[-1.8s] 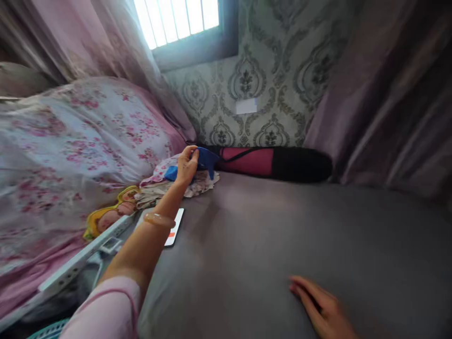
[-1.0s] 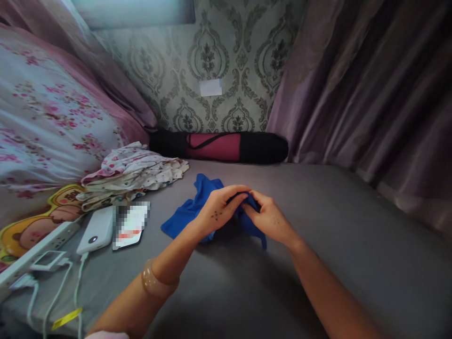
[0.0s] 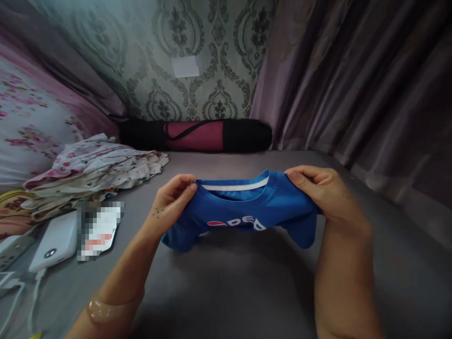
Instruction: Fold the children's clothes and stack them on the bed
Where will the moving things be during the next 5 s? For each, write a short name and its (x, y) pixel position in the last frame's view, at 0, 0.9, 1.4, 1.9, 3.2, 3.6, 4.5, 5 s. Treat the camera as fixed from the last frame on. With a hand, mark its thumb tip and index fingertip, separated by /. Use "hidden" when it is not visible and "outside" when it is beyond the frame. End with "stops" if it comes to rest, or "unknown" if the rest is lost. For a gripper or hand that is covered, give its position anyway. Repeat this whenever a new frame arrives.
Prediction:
blue Pepsi child's T-shirt: (240, 217) (230, 215) (221, 174) (250, 197) (243, 209) (237, 175) (236, 202) (243, 290)
left hand: (198, 186)/(197, 183) (186, 166)/(191, 168) (133, 46)/(146, 51) (160, 59)/(159, 64) (183, 84)/(184, 92) (188, 77)/(190, 86) (79, 29)/outside (185, 131)/(187, 135)
right hand: (287, 173)/(281, 175) (265, 172)/(264, 175) (318, 55)/(303, 61) (301, 44)/(291, 52) (297, 104)/(292, 115) (298, 83)/(291, 99) unknown

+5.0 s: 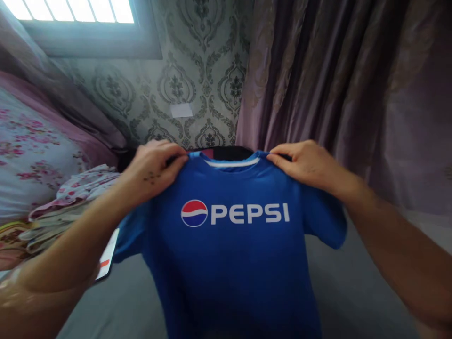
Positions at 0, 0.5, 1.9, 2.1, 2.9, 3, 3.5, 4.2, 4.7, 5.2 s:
blue Pepsi child's T-shirt: (233, 268) (236, 263) (229, 235) stops
left hand: (189, 160)/(189, 162) (208, 204)/(208, 206) (210, 189)/(208, 192) (210, 190)/(207, 191) (191, 200)/(189, 202) (191, 200)/(188, 202) (186, 195)/(182, 200) (183, 197)/(181, 199) (197, 195)/(197, 193) (210, 201)/(209, 194)
right hand: (270, 156)/(267, 158) (249, 202)/(249, 205) (239, 188)/(240, 190) (239, 189)/(240, 190) (255, 196)/(258, 198) (254, 196)/(257, 197) (258, 195)/(265, 196) (263, 194)/(263, 194) (252, 192)/(251, 191) (239, 196)/(237, 190)

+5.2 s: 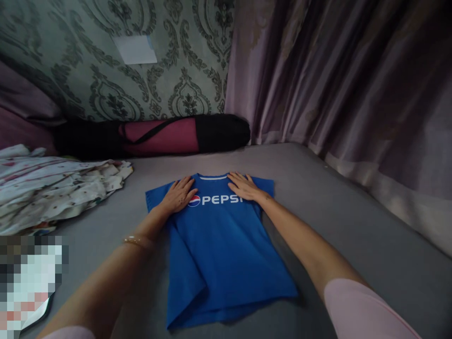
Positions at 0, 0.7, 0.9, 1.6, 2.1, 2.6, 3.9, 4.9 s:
blue Pepsi child's T-shirt: (219, 232) (220, 230) (220, 232) (216, 234) (213, 237) (214, 239) (211, 242) (210, 240)
left hand: (194, 190)/(193, 179) (209, 310)/(209, 275) (191, 301)/(196, 288) (133, 320)/(139, 296) (128, 330)/(139, 298) outside/(139, 314) (273, 242)/(264, 216) (272, 244)/(266, 221)
right hand: (231, 182)/(228, 173) (280, 257)/(278, 254) (278, 268)/(275, 254) (278, 271)/(271, 260) (287, 282)/(276, 266) (294, 296)/(279, 279) (273, 201)/(273, 199) (245, 189)/(247, 180)

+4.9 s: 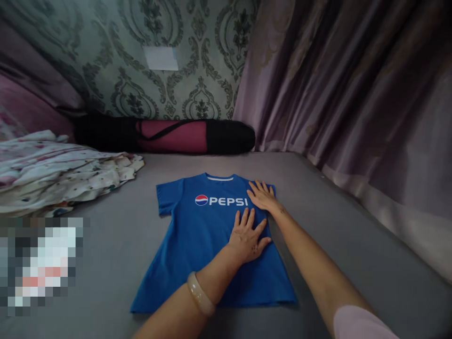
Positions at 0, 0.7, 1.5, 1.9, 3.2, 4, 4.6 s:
blue Pepsi child's T-shirt: (215, 232) (215, 232) (224, 225) (223, 227) (216, 245) (217, 250) (217, 250)
left hand: (272, 238)/(267, 219) (264, 240)/(261, 226) (167, 200)/(164, 203) (167, 193)/(167, 191) (149, 275)/(145, 271) (161, 265)/(159, 253) (188, 256)/(188, 230)
right hand: (249, 190)/(250, 182) (234, 187)/(235, 178) (179, 217)/(177, 207) (167, 228)/(175, 206) (163, 244)/(169, 221) (199, 328)/(182, 304) (228, 272)/(222, 243)

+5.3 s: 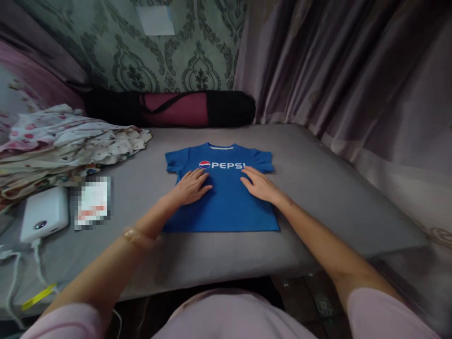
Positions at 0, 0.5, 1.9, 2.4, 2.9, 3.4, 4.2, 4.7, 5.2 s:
blue Pepsi child's T-shirt: (222, 189) (222, 189) (235, 183) (227, 183) (231, 183) (218, 185) (218, 189) stops
left hand: (209, 187)/(206, 175) (187, 190)/(187, 177) (261, 154)/(256, 154) (271, 161)/(270, 158) (256, 143)/(256, 143) (232, 146)/(231, 148) (226, 156)/(227, 148) (225, 154)/(222, 144) (226, 165)/(223, 155)
right hand: (243, 181)/(240, 173) (250, 215)/(244, 198) (278, 216)/(278, 217) (276, 218)/(278, 220) (269, 213)/(270, 215) (255, 226)/(241, 212) (244, 158)/(240, 153) (233, 152)/(239, 147) (234, 154)/(238, 148)

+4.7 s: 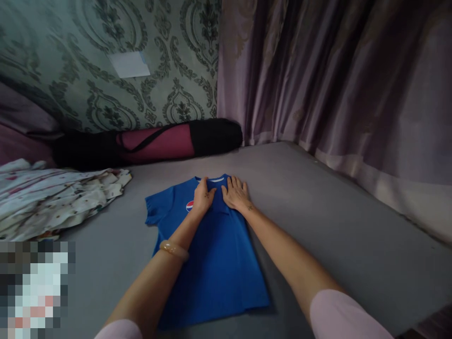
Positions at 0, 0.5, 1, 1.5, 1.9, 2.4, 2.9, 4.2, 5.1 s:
left hand: (215, 188)/(210, 178) (217, 202)/(212, 189) (215, 207)/(219, 199) (225, 205)/(229, 196) (226, 198)/(230, 194) (242, 196)/(238, 186) (243, 195)/(240, 185) (144, 294)/(138, 304) (138, 295)/(138, 306)
right hand: (223, 185)/(229, 178) (225, 187)/(228, 178) (223, 212)/(225, 198) (223, 258)/(227, 230) (236, 335)/(222, 289) (234, 278)/(232, 245) (234, 279)/(231, 245) (208, 199)/(212, 187) (151, 204)/(150, 202)

